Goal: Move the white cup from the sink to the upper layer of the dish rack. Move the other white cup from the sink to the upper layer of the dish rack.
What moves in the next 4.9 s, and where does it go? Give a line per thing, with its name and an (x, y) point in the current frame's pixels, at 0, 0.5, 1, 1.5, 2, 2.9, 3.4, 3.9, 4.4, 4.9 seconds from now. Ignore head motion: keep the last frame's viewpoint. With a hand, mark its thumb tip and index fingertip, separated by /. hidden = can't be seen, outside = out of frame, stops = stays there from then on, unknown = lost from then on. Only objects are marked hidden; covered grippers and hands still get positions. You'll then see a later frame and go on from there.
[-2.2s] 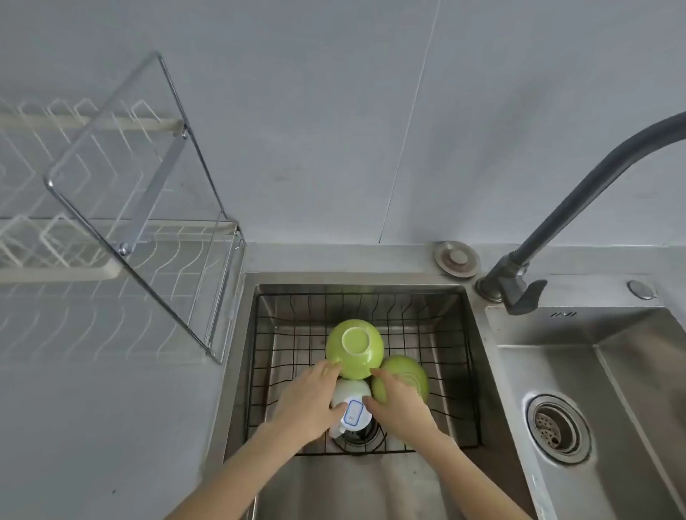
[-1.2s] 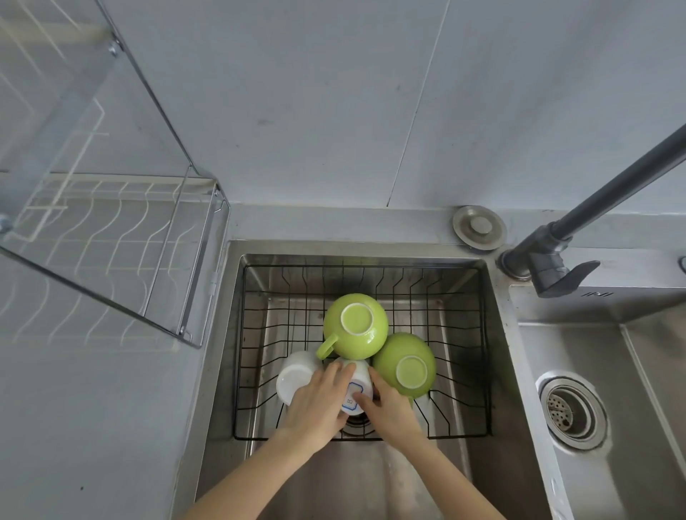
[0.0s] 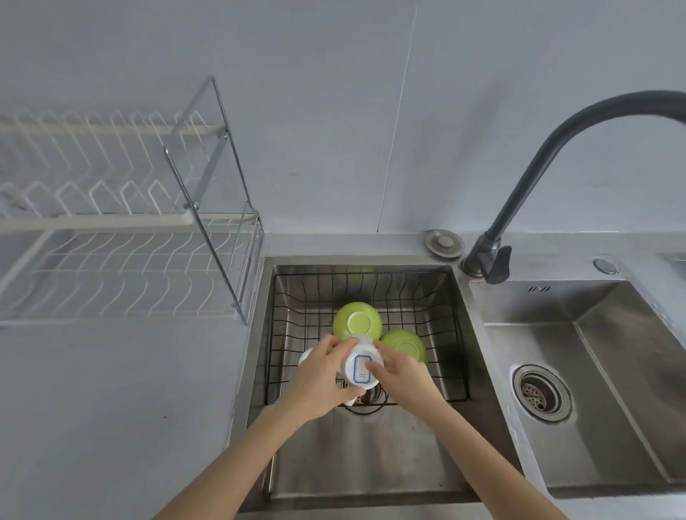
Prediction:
white mug with blue label: (361, 362) (343, 342) (247, 286) (60, 167) (98, 106) (145, 168) (153, 177) stops
left hand: (367, 383)/(361, 333) (356, 370)/(342, 317) (218, 322)/(220, 223) (8, 185)/outside (72, 110)/(82, 54) (119, 161)/(132, 121) (124, 120)/(101, 22) (283, 190)/(276, 112) (314, 296)/(309, 243) (315, 360)/(311, 321)
right hand: (367, 359)/(369, 336) (346, 368)/(347, 307) (245, 308)/(248, 239) (46, 159)/(66, 94) (69, 96)/(96, 51) (134, 156)/(154, 132) (169, 133)/(177, 47) (325, 216)/(329, 146) (344, 301)/(348, 247) (346, 351)/(337, 318)

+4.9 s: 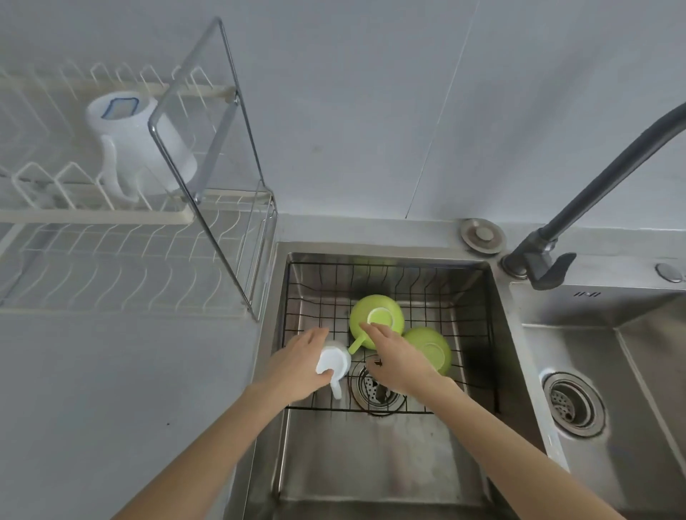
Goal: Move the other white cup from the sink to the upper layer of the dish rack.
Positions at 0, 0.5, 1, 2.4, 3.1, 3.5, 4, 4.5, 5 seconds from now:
plain white mug: (333, 361) (333, 364) (334, 367) (155, 347) outside outside (6, 135) (17, 145) (17, 145)
left hand: (333, 368)/(329, 321) (326, 376)/(327, 337) (333, 374)/(333, 332) (65, 437)/(123, 264) outside outside outside outside outside
right hand: (368, 360)/(359, 320) (349, 372)/(340, 342) (343, 372)/(340, 341) (149, 374)/(169, 280) outside outside outside/(22, 86) outside (70, 95)/outside

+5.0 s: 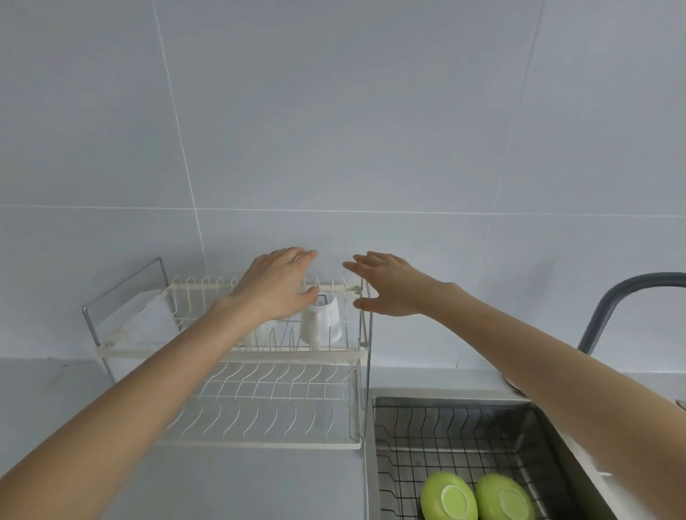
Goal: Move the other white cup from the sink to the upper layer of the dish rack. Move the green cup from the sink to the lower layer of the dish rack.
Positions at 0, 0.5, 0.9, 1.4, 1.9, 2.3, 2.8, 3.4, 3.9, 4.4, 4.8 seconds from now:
round green cup: (448, 499) (448, 499) (448, 499) (448, 499) (446, 511) (444, 519) (444, 518) (453, 490) (404, 513) (328, 490) (312, 432)
left hand: (323, 281)/(321, 243) (433, 327)/(429, 284) (458, 371)/(450, 332) (454, 425)/(443, 392) (452, 481)/(432, 455) (448, 490)/(424, 470) (447, 496)/(423, 477) (456, 469)/(432, 452) (415, 509)/(381, 483) (317, 516)/(296, 457) (298, 441)/(285, 398)
right hand: (356, 299)/(347, 255) (465, 341)/(452, 293) (493, 380)/(480, 340) (487, 439)/(476, 412) (467, 495)/(463, 473) (452, 488)/(453, 468) (452, 489)/(454, 466) (466, 464)/(466, 442) (419, 487)/(425, 463) (331, 457)/(346, 442) (316, 401)/(328, 388)

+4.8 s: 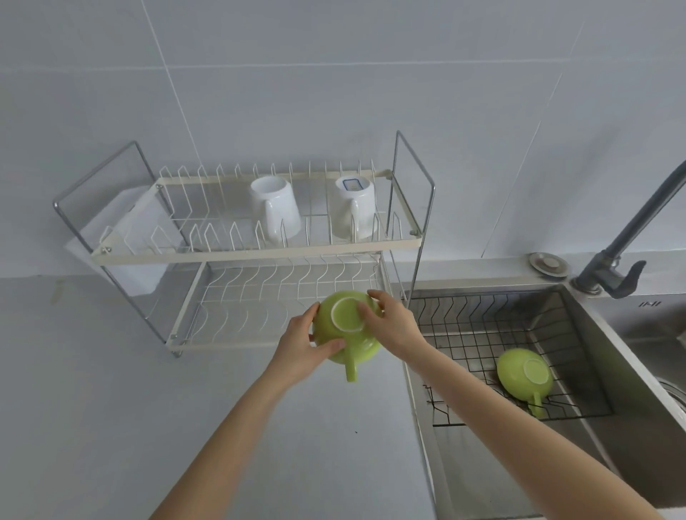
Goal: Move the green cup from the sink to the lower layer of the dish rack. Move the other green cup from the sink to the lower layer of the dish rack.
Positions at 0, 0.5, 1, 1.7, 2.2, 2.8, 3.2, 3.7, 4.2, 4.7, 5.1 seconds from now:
round green cup: (348, 327) (343, 300) stops
round green cup: (524, 374) (524, 374) (524, 374) (524, 374) (524, 374) (524, 374) (523, 374) (508, 384) (506, 389) (507, 372) (492, 362)
left hand: (344, 337)/(320, 297) (341, 304)/(321, 280) (345, 304)/(328, 282) (337, 320)/(324, 289) (390, 369)/(382, 330) (515, 381)/(498, 343) (551, 380)/(521, 351) (528, 366)/(503, 355) (524, 372)/(500, 365) (530, 359)/(501, 349) (526, 366)/(496, 340)
right hand: (359, 297)/(367, 283) (352, 273)/(358, 268) (349, 282)/(359, 272) (349, 308)/(357, 277) (422, 373)/(418, 329) (546, 379)/(538, 343) (568, 372)/(561, 347) (548, 373)/(542, 361) (538, 365)/(538, 358) (544, 350)/(548, 340) (531, 345)/(535, 334)

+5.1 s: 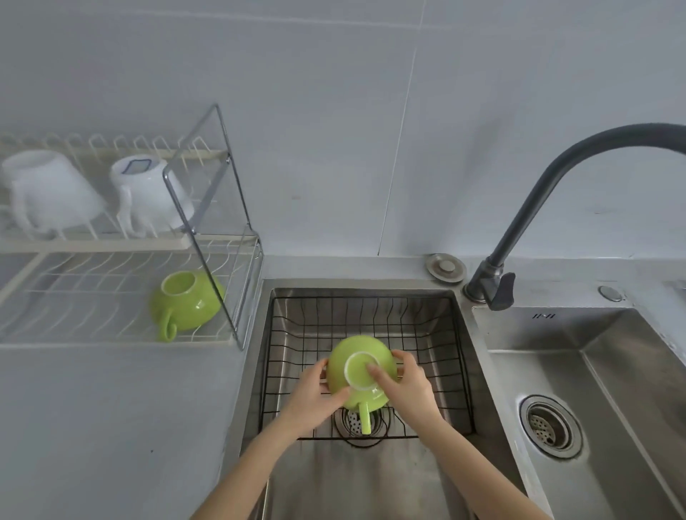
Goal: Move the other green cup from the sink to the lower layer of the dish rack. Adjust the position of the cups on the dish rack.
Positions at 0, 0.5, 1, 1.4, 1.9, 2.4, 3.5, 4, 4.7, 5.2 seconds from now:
round green cup: (187, 299) (187, 299) (187, 299) (187, 299) (187, 299) (187, 299) (177, 300) (173, 301) stops
round green cup: (361, 372) (275, 383) (166, 373) (110, 341) (92, 303) (91, 300) (119, 300) (116, 301) (98, 302) (98, 302)
left hand: (353, 388)/(339, 354) (251, 423)/(233, 350) (133, 415)/(119, 336) (70, 376)/(67, 308) (59, 325)/(62, 275) (62, 317)/(70, 272) (112, 310)/(106, 264) (112, 312)/(106, 263) (7, 308)/(31, 262) outside
right hand: (367, 363)/(387, 348) (274, 367)/(303, 355) (154, 363)/(199, 346) (91, 326)/(139, 311) (73, 297)/(111, 284) (75, 304)/(111, 281) (157, 312)/(183, 270) (156, 314)/(185, 269) (81, 323)/(109, 268) (14, 181)/(34, 153)

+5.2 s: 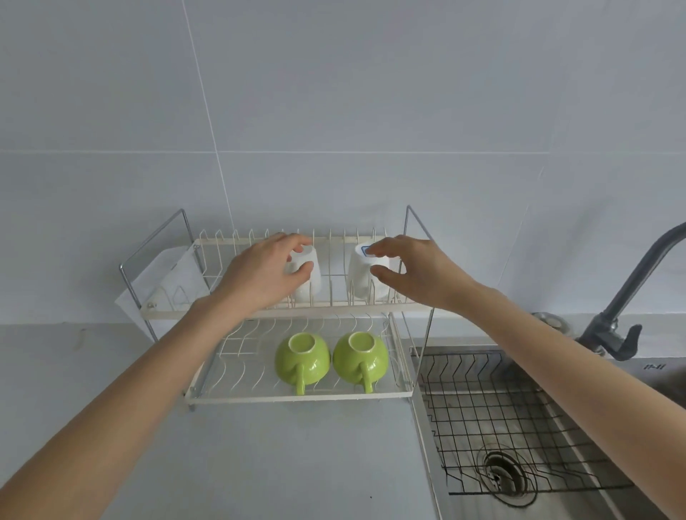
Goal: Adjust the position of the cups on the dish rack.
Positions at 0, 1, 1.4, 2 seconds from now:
plain white mug: (305, 272) (328, 272) stops
left hand: (310, 261)/(311, 238) (337, 263)/(329, 239) (342, 262)/(333, 238) (342, 260)/(332, 237)

